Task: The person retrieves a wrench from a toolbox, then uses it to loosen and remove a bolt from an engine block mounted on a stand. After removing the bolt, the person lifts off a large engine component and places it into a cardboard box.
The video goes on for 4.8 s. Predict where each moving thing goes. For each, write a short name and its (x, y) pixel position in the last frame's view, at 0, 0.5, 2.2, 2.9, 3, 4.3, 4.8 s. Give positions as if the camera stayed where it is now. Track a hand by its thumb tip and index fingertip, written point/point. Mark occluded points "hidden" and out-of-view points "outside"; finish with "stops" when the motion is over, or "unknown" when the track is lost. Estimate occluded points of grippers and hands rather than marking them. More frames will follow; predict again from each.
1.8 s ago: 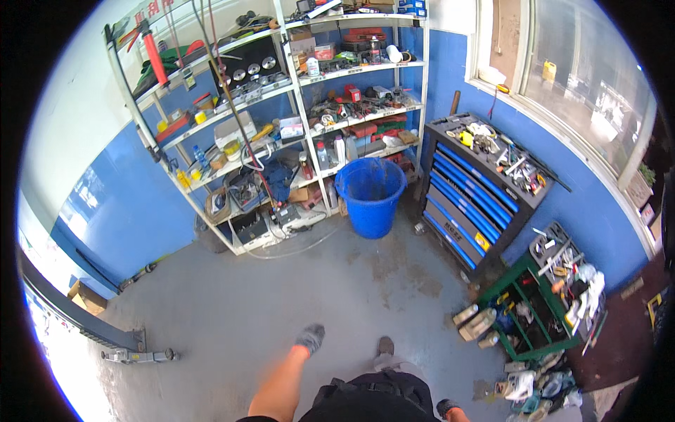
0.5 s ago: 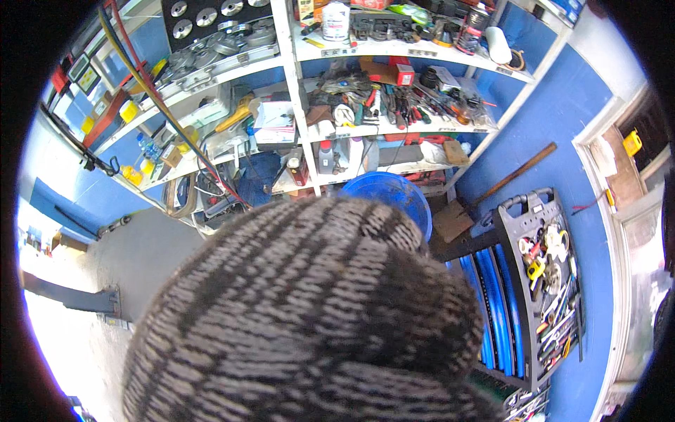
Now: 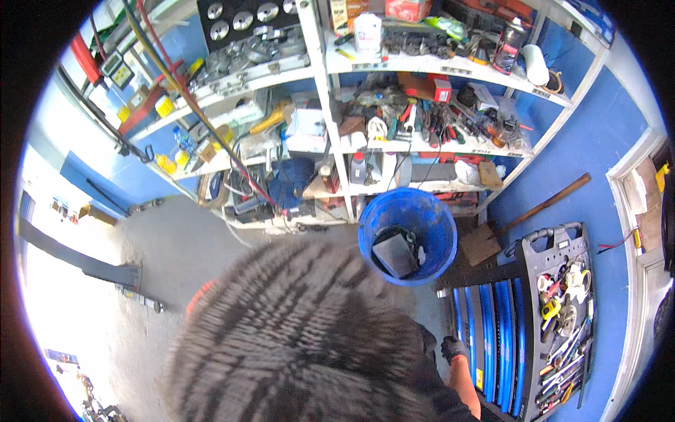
small red plastic socket case: outside outside outside outside outside (512, 350) (531, 411)
left hand: outside (309, 314)/(308, 312) (305, 281)/(306, 280) (321, 285)/(321, 285) (323, 282)/(323, 282) (513, 337)/(510, 347) (528, 395)/(535, 391)
right hand: (446, 337)/(445, 341) (443, 349)/(441, 352) (538, 156)/(549, 148) (521, 14)/outside (521, 13)/outside (506, 362)/(528, 353) (555, 416)/(557, 412)

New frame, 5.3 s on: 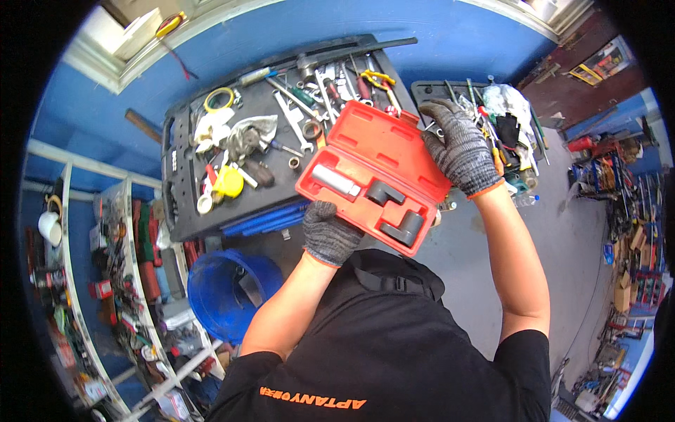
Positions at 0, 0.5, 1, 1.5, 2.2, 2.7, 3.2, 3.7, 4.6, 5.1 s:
small red plastic socket case: (374, 177) (354, 129) (340, 126) (328, 118) (303, 124) (303, 124) hidden hidden hidden hidden
black offset sensor socket: (403, 228) (374, 178) (399, 165) (403, 159) (353, 193) (510, 197) (574, 264) (611, 272) (627, 234) (632, 219)
left hand: (331, 204)/(351, 165) (309, 153)/(331, 127) (296, 140)/(323, 119) (291, 131)/(306, 112) (349, 180)/(370, 176) (509, 179)/(521, 196) (581, 256)/(577, 262) (615, 273)/(611, 277) (628, 232)/(629, 233) (632, 215)/(633, 216)
right hand: (432, 131)/(428, 108) (382, 177)/(393, 178) (400, 177)/(394, 155) (405, 150)/(395, 160) (362, 182)/(364, 177) (511, 250)/(509, 246) (558, 306)/(555, 305) (518, 337)/(515, 340) (597, 300)/(597, 301) (608, 284)/(607, 286)

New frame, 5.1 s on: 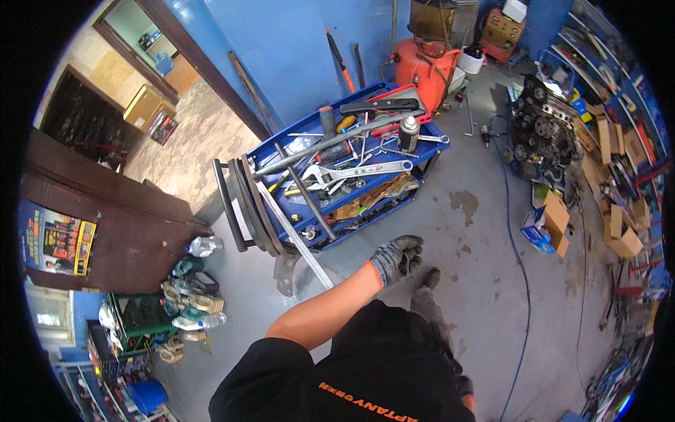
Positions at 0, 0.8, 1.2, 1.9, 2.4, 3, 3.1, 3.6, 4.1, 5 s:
black offset sensor socket: (409, 258) (467, 152) (474, 142) (509, 102) (528, 58) (537, 48) (544, 58) (525, 98) (530, 94) (530, 96)
left hand: (412, 240)/(417, 241) (466, 141)/(472, 143) (475, 138)/(477, 138) (510, 100)/(506, 100) (530, 64)/(527, 64) (537, 49)/(535, 49) (537, 46)/(537, 45) (556, 62)/(560, 62) stops
right hand: (451, 384)/(454, 386) (519, 244)/(518, 246) (529, 232)/(530, 235) (538, 156)/(537, 159) (530, 59)/(532, 56) (538, 50)/(535, 52) (542, 56)/(539, 57) (522, 93)/(520, 96) (529, 92)/(528, 93) (528, 92)/(526, 93)

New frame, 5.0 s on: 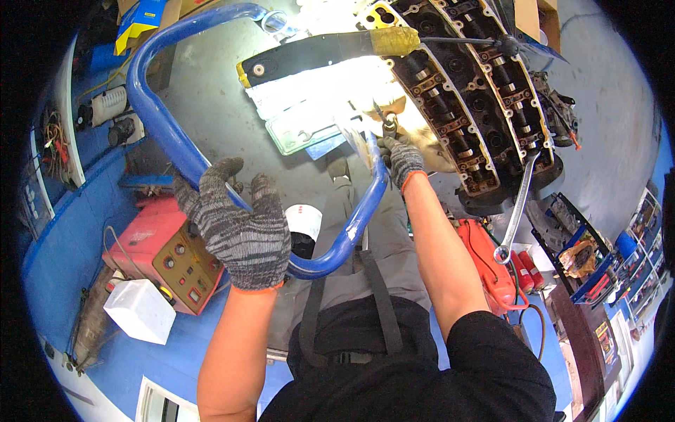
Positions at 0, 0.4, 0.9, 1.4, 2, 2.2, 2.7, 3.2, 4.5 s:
L-shaped steel wrench bar: (412, 174) (412, 174) (412, 174) (412, 174) (412, 174) (412, 174) (412, 174) (412, 174) (387, 236)
left hand: (258, 178)/(234, 162) (257, 183)/(232, 165) (256, 183)/(232, 166) (258, 187)/(236, 165) (263, 186)/(237, 164) (261, 187)/(236, 166) (247, 181)/(227, 162) (205, 156)/(193, 137) (341, 149)/(349, 138)
right hand: (383, 138)/(380, 137) (374, 127)/(375, 123) (379, 124)/(391, 124) (375, 118)/(395, 118) (376, 115)/(395, 119) (372, 119)/(392, 121) (386, 136)/(407, 127) (394, 212)/(397, 209) (364, 280)/(366, 276)

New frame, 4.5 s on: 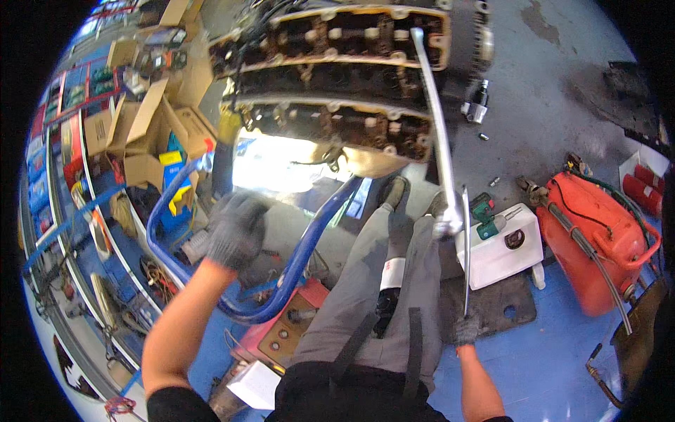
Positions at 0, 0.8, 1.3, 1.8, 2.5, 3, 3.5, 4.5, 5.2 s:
L-shaped steel wrench bar: (466, 253) (399, 238) (388, 226) (391, 225) (397, 222) (404, 223) (405, 227) (428, 202) (445, 237)
left hand: (258, 219)/(262, 207) (342, 150)/(332, 157) (346, 152)/(330, 159) (343, 152)/(324, 162) (345, 168)/(344, 160) (353, 171)/(353, 163) (345, 167)/(347, 166) (350, 153)/(349, 162) (357, 159)/(357, 171)
right hand: (457, 313)/(460, 307) (452, 297)/(460, 295) (453, 265)/(464, 266) (456, 269)/(465, 268) (458, 260)/(473, 256) (471, 259)/(485, 254) (482, 270)/(480, 264) (537, 218)/(546, 222) (517, 269)/(531, 267)

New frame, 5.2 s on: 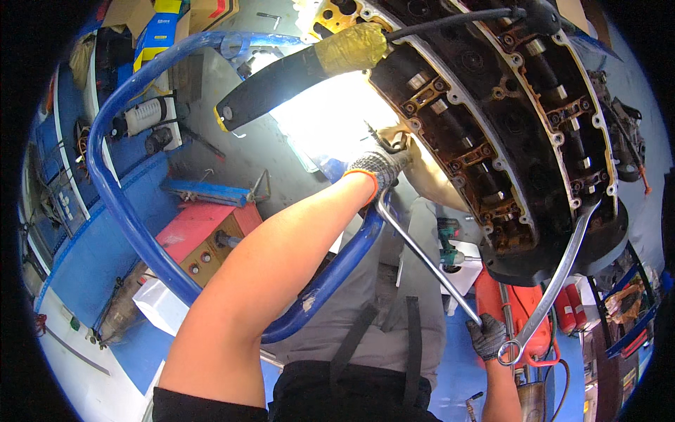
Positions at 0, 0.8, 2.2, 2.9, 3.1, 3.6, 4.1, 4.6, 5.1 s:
black offset sensor socket: (398, 142) (398, 140) hidden hidden hidden (370, 131) (381, 138) hidden hidden
L-shaped steel wrench bar: (427, 262) (445, 274) (463, 283) (422, 274) (421, 273) hidden hidden hidden hidden
left hand: (408, 154)/(394, 158) (407, 151)/(400, 141) (358, 138)/(358, 134) (360, 125)/(358, 111) (359, 135)/(358, 121) (382, 139)/(377, 123) (387, 164)/(378, 174) (392, 147)/(387, 135) (397, 153)/(388, 130)
right hand: (470, 325)/(479, 329) (458, 349)/(465, 356) (434, 328)/(443, 323) (398, 284)/(400, 287) (399, 278)/(402, 280) (421, 273)/(427, 266) (402, 248)/(404, 240) (401, 250)/(403, 241) (427, 204)/(427, 190)

